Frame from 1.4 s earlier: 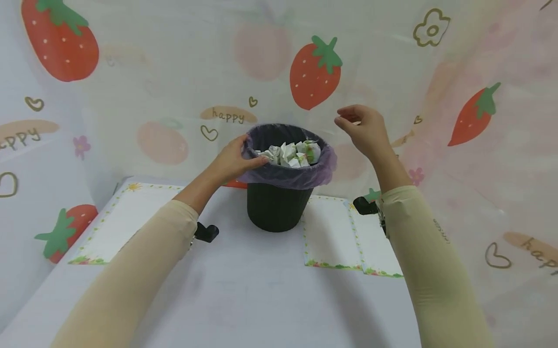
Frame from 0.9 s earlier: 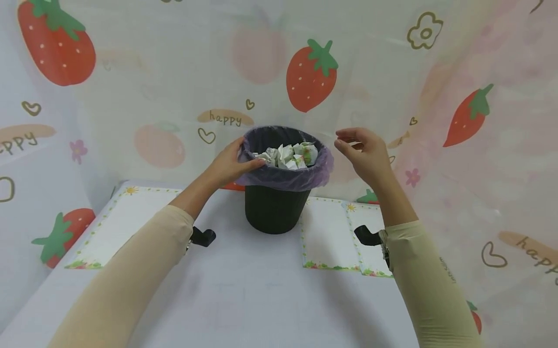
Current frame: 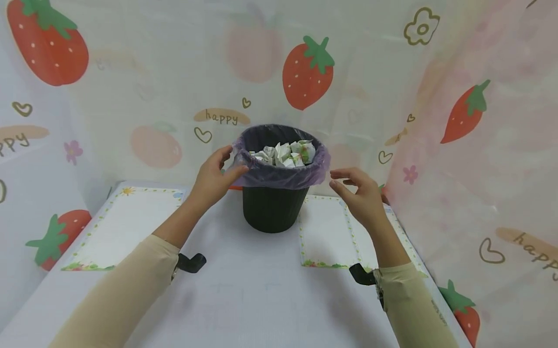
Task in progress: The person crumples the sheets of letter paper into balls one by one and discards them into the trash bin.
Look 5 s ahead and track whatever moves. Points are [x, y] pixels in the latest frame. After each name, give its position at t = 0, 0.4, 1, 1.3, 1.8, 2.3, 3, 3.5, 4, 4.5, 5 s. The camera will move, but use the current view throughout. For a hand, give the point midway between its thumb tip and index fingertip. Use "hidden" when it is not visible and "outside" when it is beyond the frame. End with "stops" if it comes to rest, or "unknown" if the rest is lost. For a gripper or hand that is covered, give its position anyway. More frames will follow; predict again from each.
letter paper with decorated border: [326, 231] [326, 231] [326, 231] [326, 231] [326, 231] [329, 230] [330, 243] [325, 265] [312, 290] stops
left hand: [240, 159] [247, 182] [295, 228] [308, 236] [310, 238] [307, 243] [303, 256] [291, 273] [276, 293] [272, 299] [272, 299]
right hand: [325, 178] [327, 190] [331, 208] [331, 214] [333, 218] [335, 220] [341, 229] [338, 236] [332, 248] stops

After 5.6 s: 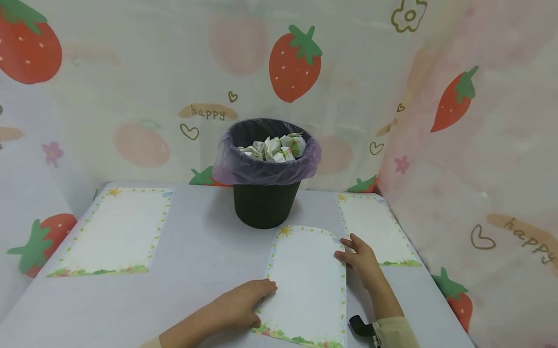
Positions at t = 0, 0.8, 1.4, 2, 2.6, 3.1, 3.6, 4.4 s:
letter paper with decorated border: [305, 283] [307, 278] [309, 268] [293, 247] [268, 240] [257, 238] [264, 230] [263, 224]
right hand: [336, 238] [331, 244] [336, 240] [321, 220] [283, 214] [267, 222] [272, 233] [267, 226]

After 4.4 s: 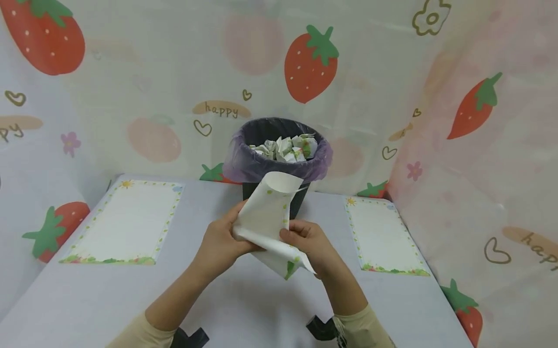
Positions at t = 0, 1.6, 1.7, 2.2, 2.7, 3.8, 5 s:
letter paper with decorated border: [272, 224] [285, 212] [285, 212] [279, 219] [264, 217] [269, 219] [259, 231]
left hand: [259, 220] [267, 237] [267, 236] [264, 221] [260, 215] [265, 222] [248, 217]
right hand: [275, 226] [285, 214] [285, 214] [275, 227] [263, 238] [266, 243] [263, 239]

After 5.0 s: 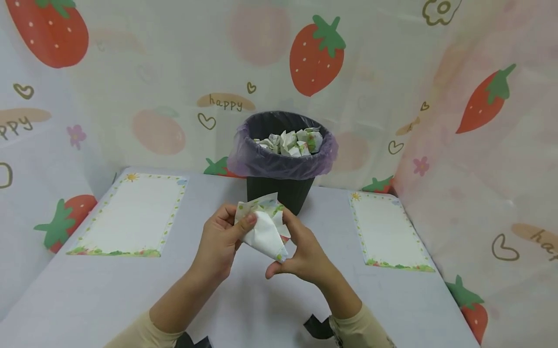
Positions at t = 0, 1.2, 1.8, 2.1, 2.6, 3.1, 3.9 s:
letter paper with decorated border: [263, 226] [273, 223] [271, 227] [272, 228] [275, 233] [275, 226] [282, 231]
left hand: [252, 212] [272, 227] [272, 229] [266, 227] [266, 229] [270, 223] [276, 229]
right hand: [268, 234] [280, 221] [276, 224] [276, 226] [275, 230] [277, 223] [279, 227]

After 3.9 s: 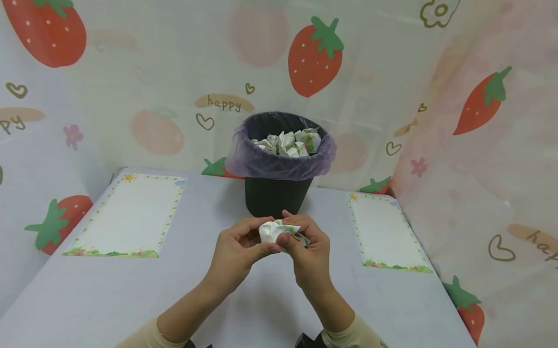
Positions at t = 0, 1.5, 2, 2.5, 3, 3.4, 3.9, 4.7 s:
letter paper with decorated border: [280, 232] [266, 223] [267, 225] [268, 229] [271, 228] [270, 231] stops
left hand: [274, 230] [265, 219] [267, 221] [270, 224] [270, 223] [271, 228] [267, 226] [270, 231]
right hand: [277, 228] [272, 225] [269, 235] [274, 226] [272, 228] [268, 232] [264, 237] [268, 243]

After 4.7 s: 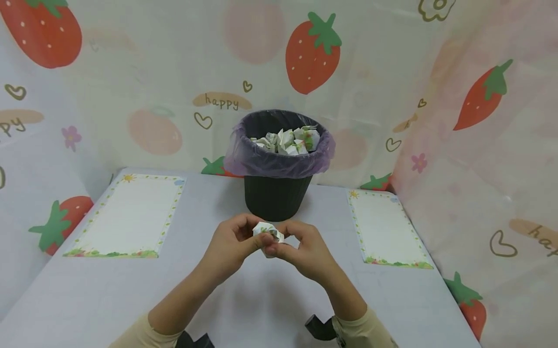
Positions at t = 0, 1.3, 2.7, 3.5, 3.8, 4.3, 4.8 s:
letter paper with decorated border: [268, 233] [265, 234] [268, 230] [269, 228] [272, 228] [279, 223] [288, 215]
left hand: [269, 230] [261, 222] [262, 218] [263, 219] [264, 219] [269, 220] [255, 195]
right hand: [267, 242] [261, 244] [267, 234] [266, 227] [272, 227] [280, 220] [289, 213]

